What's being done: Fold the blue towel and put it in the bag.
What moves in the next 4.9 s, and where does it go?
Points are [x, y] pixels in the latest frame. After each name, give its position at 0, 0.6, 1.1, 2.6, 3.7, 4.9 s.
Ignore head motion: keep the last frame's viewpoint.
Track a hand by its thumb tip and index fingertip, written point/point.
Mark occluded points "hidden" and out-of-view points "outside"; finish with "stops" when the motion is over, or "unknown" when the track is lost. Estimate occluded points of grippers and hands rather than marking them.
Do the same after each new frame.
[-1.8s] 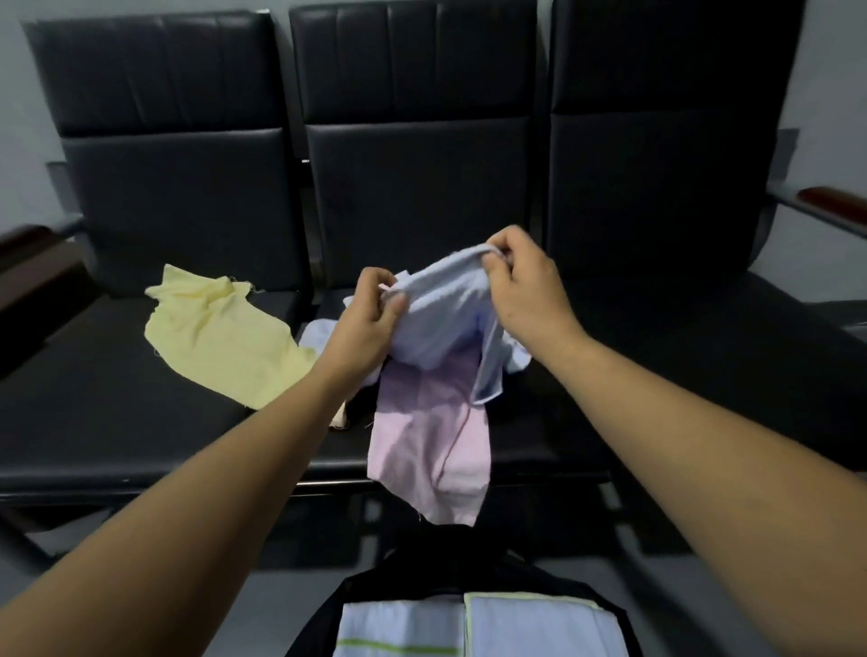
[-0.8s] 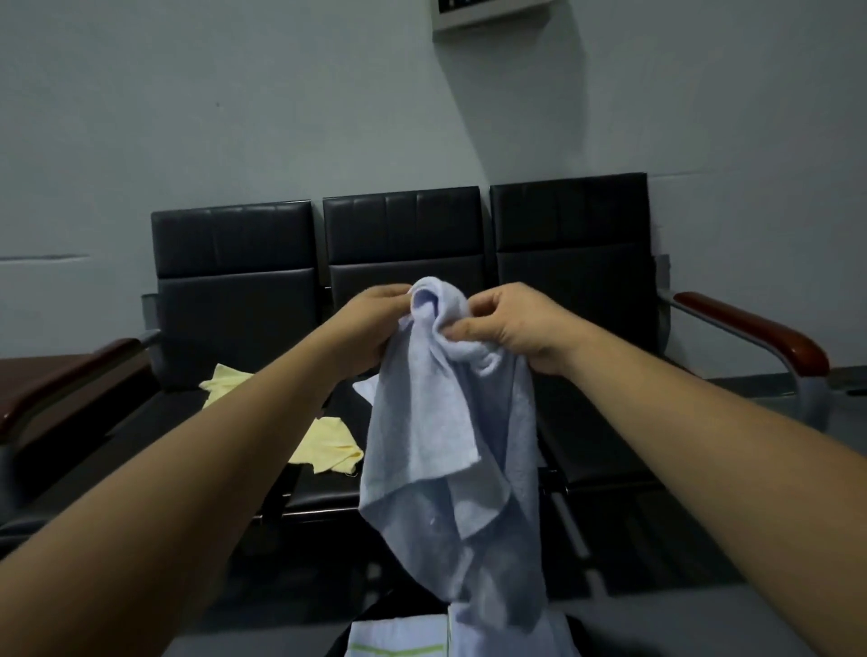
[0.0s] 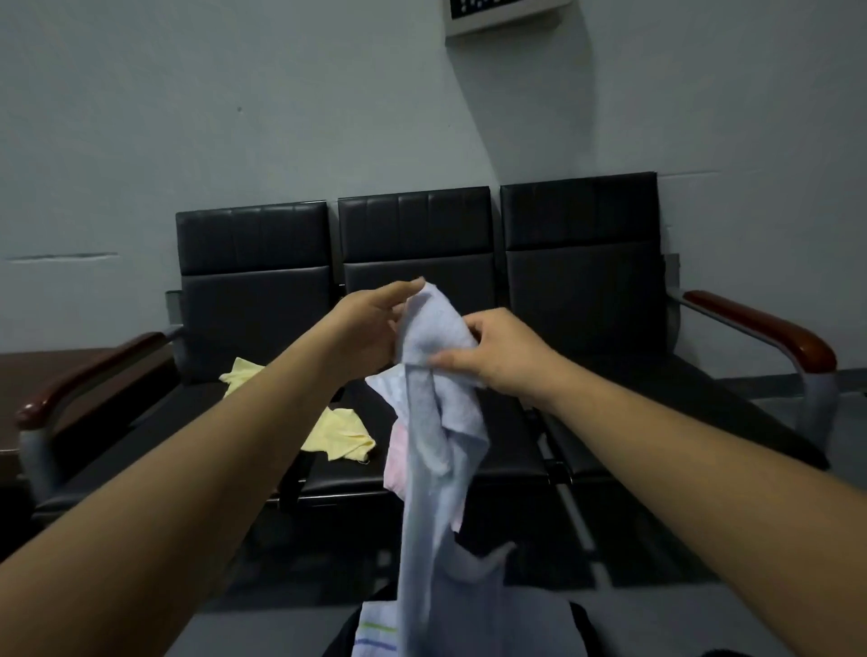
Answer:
light blue towel: [439, 447] [434, 442] [434, 459] [455, 488] [443, 405] [464, 439]
left hand: [427, 290]/[441, 306] [431, 313]/[434, 305] [428, 350]/[417, 331] [414, 340]/[412, 350] [385, 238]/[397, 239] [441, 399]/[456, 397]
right hand: [423, 362]/[439, 356] [463, 297]/[464, 289] [454, 327]/[458, 330] [472, 318]/[457, 324] [505, 221]/[513, 217] [469, 278]/[466, 277]

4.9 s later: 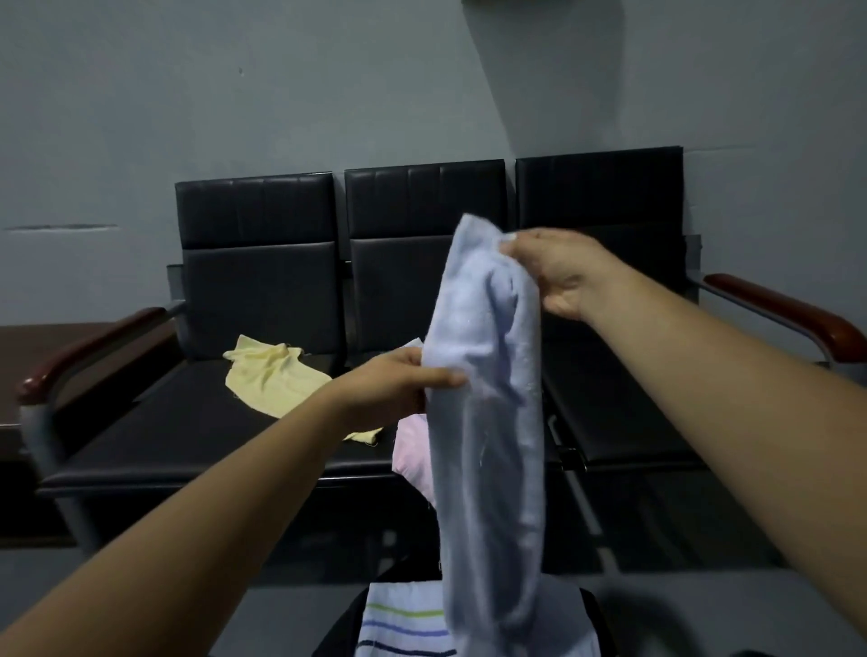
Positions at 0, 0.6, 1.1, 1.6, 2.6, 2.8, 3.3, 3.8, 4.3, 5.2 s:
light blue towel: [485, 427] [468, 449] [441, 422] [477, 419] [471, 413] [472, 426] [462, 415] [460, 407] [471, 432] [438, 439]
left hand: [462, 384]/[477, 382] [420, 280]/[428, 298] [396, 283]/[409, 301] [437, 355]/[451, 355] [404, 342]/[414, 329] [406, 322]/[415, 327] [400, 311]/[402, 309] [429, 307]/[436, 292] [445, 366]/[457, 367] [394, 394]/[395, 396]
right hand: [493, 253]/[490, 252] [492, 337]/[477, 354] [459, 344]/[458, 345] [489, 291]/[479, 297] [491, 296]/[486, 295] [504, 306]/[498, 308] [505, 307]/[503, 307] [439, 352]/[461, 281] [482, 315]/[495, 315] [474, 406]/[470, 374]

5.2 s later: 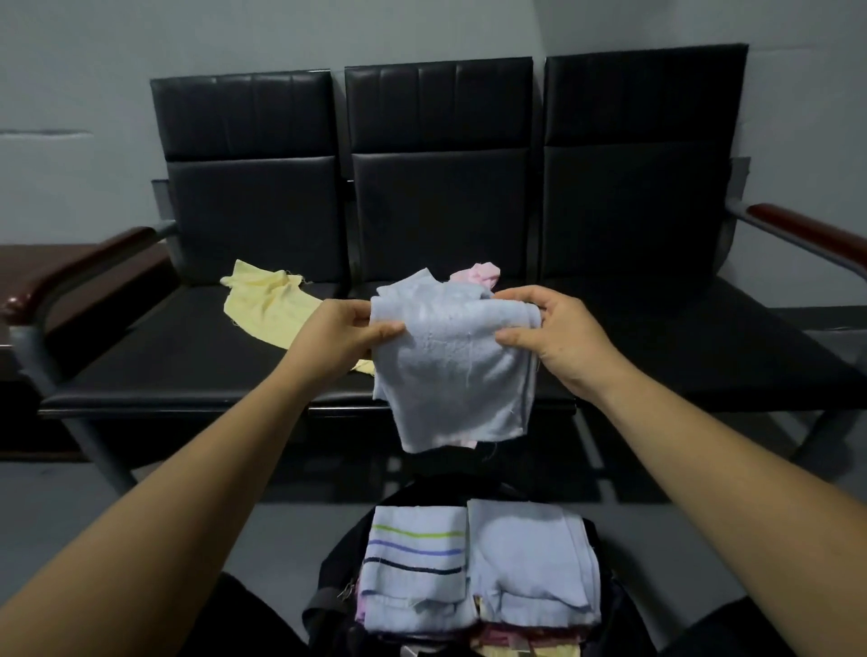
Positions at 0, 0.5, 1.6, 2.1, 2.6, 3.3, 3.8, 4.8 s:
light blue towel: [455, 373] [455, 379] [422, 536] [420, 551] [415, 527] stops
light blue towel: [428, 287] [428, 287] [428, 287] [428, 287] [428, 287] [445, 265] [468, 229] [489, 337]
left hand: [404, 322]/[405, 324] [389, 329]/[391, 320] [383, 510]/[386, 487] [381, 494]/[381, 493] [403, 354]/[408, 352] [435, 286]/[431, 290] [433, 142]/[431, 156] [404, 207]/[412, 220]
right hand: [494, 338]/[491, 302] [497, 338]/[503, 327] [455, 501]/[456, 504] [468, 468]/[466, 477] [475, 350]/[479, 347] [483, 257]/[481, 270] [467, 183]/[490, 173] [550, 319]/[559, 306]

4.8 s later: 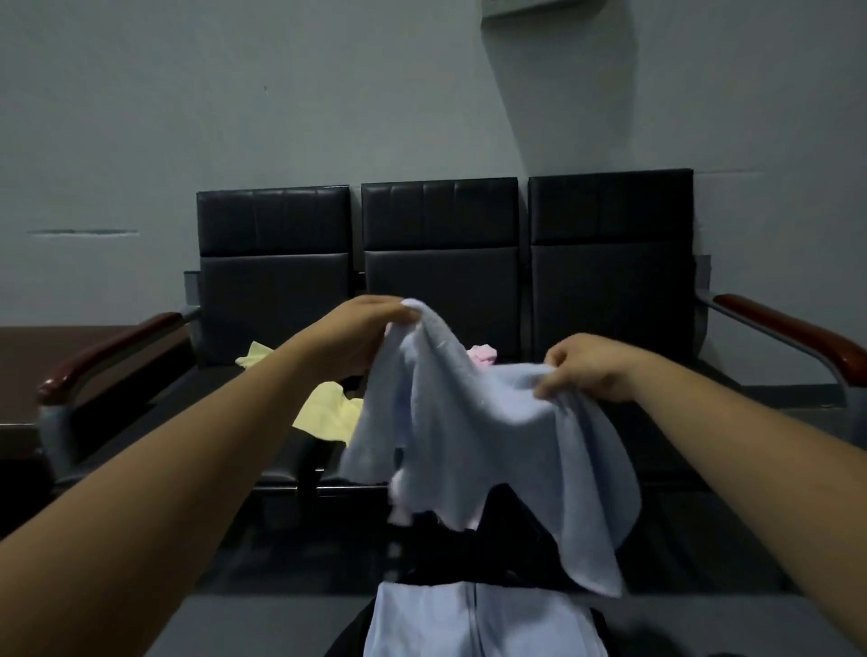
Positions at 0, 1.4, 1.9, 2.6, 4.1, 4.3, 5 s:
light blue towel: [488, 427] [471, 441] [429, 509] [442, 480] [456, 460] [456, 445] [467, 386]
left hand: [417, 314]/[423, 322] [445, 283]/[457, 291] [415, 392]/[415, 399] [417, 391]/[403, 396] [454, 289]/[444, 299] [442, 314]/[434, 321] [404, 221]/[410, 225]
right hand: [539, 403]/[547, 391] [477, 307]/[463, 324] [505, 264]/[507, 264] [505, 305]/[495, 322] [442, 294]/[453, 308] [467, 290]/[463, 296] [532, 237]/[525, 222]

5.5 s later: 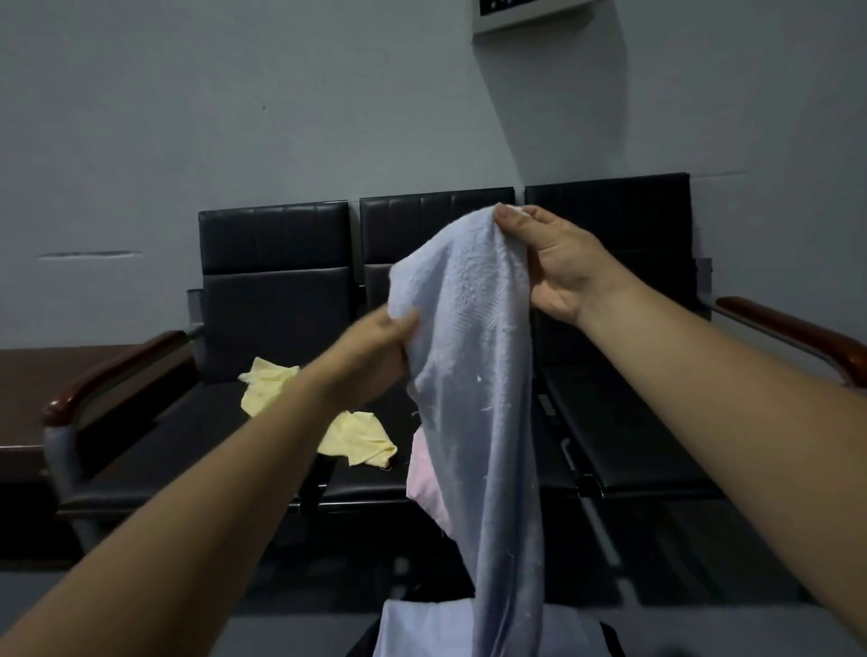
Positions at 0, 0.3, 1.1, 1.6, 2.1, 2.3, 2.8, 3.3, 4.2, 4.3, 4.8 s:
light blue towel: [477, 400] [489, 429] [472, 461] [471, 462] [470, 458] [478, 445] [477, 440] [471, 419] [467, 360] [470, 406] [468, 451]
left hand: [433, 315]/[445, 320] [468, 414]/[469, 404] [452, 376]/[461, 386] [446, 354]/[459, 355] [408, 367]/[420, 380] [415, 359]/[421, 360] [421, 346]/[429, 342] [419, 333]/[423, 328] [431, 333]/[427, 337] [431, 382]/[425, 384] [434, 411]/[428, 419]
right hand: [491, 212]/[500, 218] [506, 247]/[505, 252] [470, 334]/[464, 336] [495, 340]/[466, 364] [484, 369]/[475, 371] [507, 351]/[496, 349] [521, 322]/[511, 322] [525, 319]/[522, 322] [505, 335]/[505, 334] [506, 387]/[510, 387] [501, 420]/[504, 418]

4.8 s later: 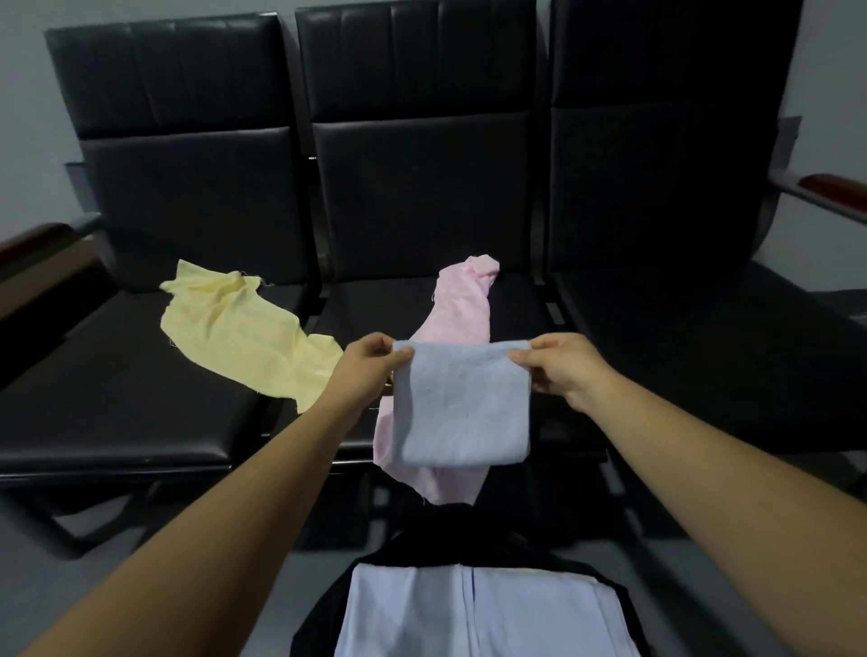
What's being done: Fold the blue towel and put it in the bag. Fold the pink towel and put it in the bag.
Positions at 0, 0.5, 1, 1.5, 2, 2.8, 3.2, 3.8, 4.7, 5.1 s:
light blue towel: [461, 404] [463, 386] [465, 390] [460, 361] [466, 409] [415, 626] outside outside stops
pink towel: [458, 318] [458, 318] [458, 318] [458, 318] [458, 318] [458, 318] [458, 318] [458, 318] [442, 378] [452, 376]
left hand: [411, 347]/[402, 359] [423, 335]/[416, 346] [435, 353]/[412, 375] [427, 328]/[421, 327] [423, 351]/[432, 333] [385, 526]/[383, 494] [359, 625]/[363, 618] [349, 609]/[345, 607] [394, 458]/[380, 476] [361, 440]/[353, 446]
right hand: [509, 359]/[514, 355] [506, 342]/[508, 346] [490, 350]/[496, 365] [491, 317]/[491, 308] [511, 356]/[503, 354] [439, 567]/[436, 551] [424, 632]/[442, 611] [465, 604]/[477, 586] [484, 452]/[498, 460] [538, 420]/[528, 420]

